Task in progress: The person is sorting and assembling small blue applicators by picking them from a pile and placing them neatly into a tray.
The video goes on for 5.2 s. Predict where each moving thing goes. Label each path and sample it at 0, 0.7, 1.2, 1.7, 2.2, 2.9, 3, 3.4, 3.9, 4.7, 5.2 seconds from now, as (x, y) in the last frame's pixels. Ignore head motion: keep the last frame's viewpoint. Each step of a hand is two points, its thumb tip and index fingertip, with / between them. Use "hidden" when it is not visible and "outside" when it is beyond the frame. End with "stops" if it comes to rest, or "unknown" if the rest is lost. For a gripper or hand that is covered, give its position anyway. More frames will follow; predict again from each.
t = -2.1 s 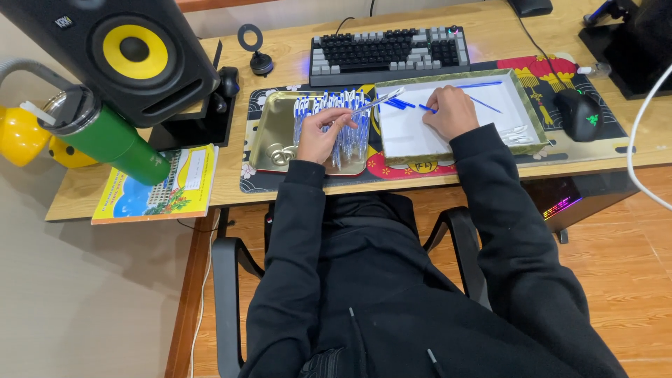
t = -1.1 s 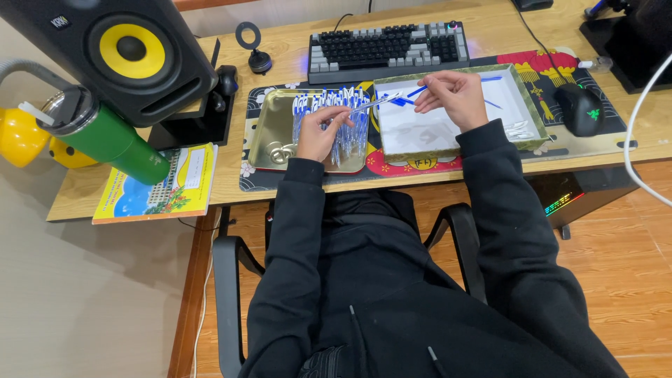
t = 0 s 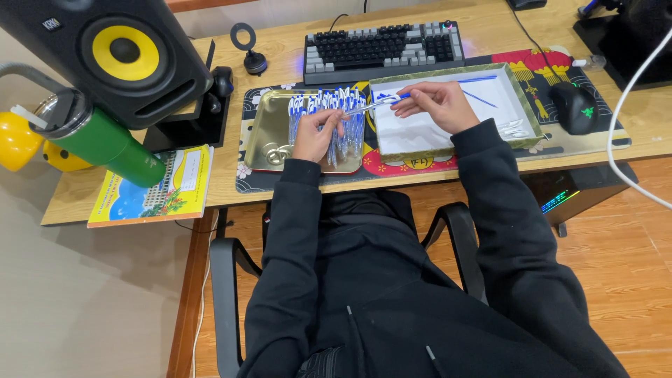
right hand: (411, 92)/(397, 93) (407, 97)/(398, 116) (406, 100)/(388, 96) (409, 95)/(408, 90) (416, 91)/(416, 83) (411, 99)/(409, 93) (410, 102)/(407, 97) (410, 95)/(409, 90) (406, 96)/(401, 94) (418, 79)/(411, 95) (406, 91)/(415, 119)

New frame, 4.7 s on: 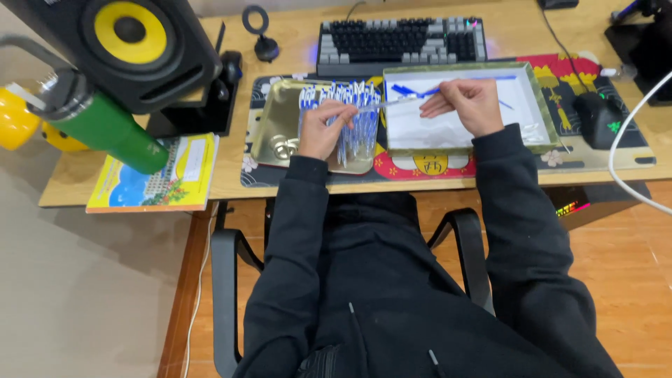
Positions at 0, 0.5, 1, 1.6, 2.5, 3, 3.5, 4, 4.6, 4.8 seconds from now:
clear pen barrel with white clip: (380, 105) (386, 111) (384, 123) (383, 116) (340, 105) hidden hidden hidden hidden hidden
short blue pen plunger: (430, 92) (427, 105) (419, 122) (429, 113) hidden hidden hidden hidden hidden hidden
clear pen barrel with white clip: hidden hidden hidden hidden (507, 133) (446, 105) (386, 111) (369, 100) stops
left hand: (353, 109)/(357, 107) (360, 113)/(365, 111) (367, 122)/(373, 122) (367, 118)/(369, 115) (325, 98)/(340, 115) (345, 102)/(353, 106) (366, 122)/(370, 114) (353, 109)/(358, 103) stops
right hand: (441, 81)/(432, 98) (427, 94)/(434, 124) (417, 120)/(421, 143) (400, 114)/(400, 121) (496, 143)/(497, 144) (463, 115)/(462, 106) (385, 109)/(384, 104) (413, 152)/(405, 148) (393, 152)/(388, 150) (410, 152)/(403, 153)

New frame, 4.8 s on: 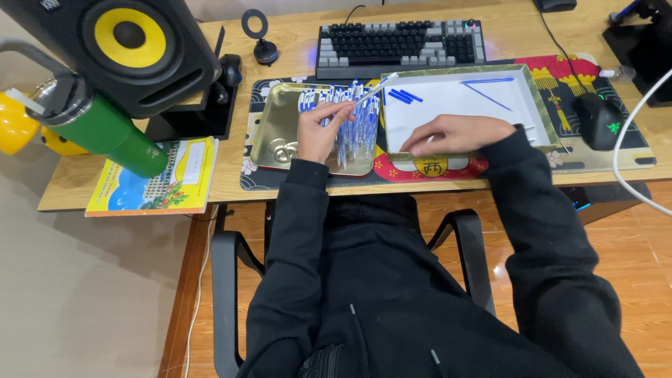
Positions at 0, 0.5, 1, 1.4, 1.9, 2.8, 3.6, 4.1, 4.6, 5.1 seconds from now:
clear pen barrel with white clip: (368, 96) (368, 94) (371, 96) (370, 96) (371, 95) (371, 108) (372, 112) stops
left hand: (351, 106)/(354, 101) (352, 106)/(355, 101) (352, 108)/(356, 102) (352, 107)/(355, 101) (352, 108)/(355, 101) (358, 116)/(360, 109) (360, 117)/(362, 109) (363, 119)/(367, 113) stops
right hand: (409, 152)/(402, 153) (447, 143)/(440, 140) (450, 154)/(451, 151) (446, 140)/(443, 138) (431, 144)/(433, 132) (419, 94)/(416, 90) (411, 105)/(408, 99) (412, 106)/(409, 95) (471, 80)/(474, 78) (484, 113)/(493, 113)

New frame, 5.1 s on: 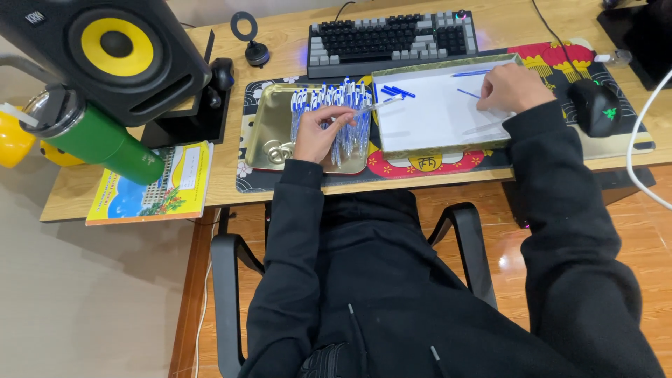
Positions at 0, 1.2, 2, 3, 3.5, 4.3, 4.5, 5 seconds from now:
thin blue ink refill: (472, 94) (423, 74) hidden hidden hidden hidden hidden hidden
short blue pen plunger: hidden (404, 95) (405, 93) (407, 72) (406, 80) (408, 86) stops
left hand: (352, 114)/(357, 112) (349, 115)/(355, 113) (348, 111)/(353, 110) (345, 110)/(350, 108) (342, 108)/(349, 110) (340, 106)/(341, 128) stops
right hand: (479, 105)/(488, 104) (431, 77)/(434, 75) (406, 99)/(407, 88) (421, 74)/(420, 71) (422, 77)/(420, 73) (421, 81)/(419, 79) stops

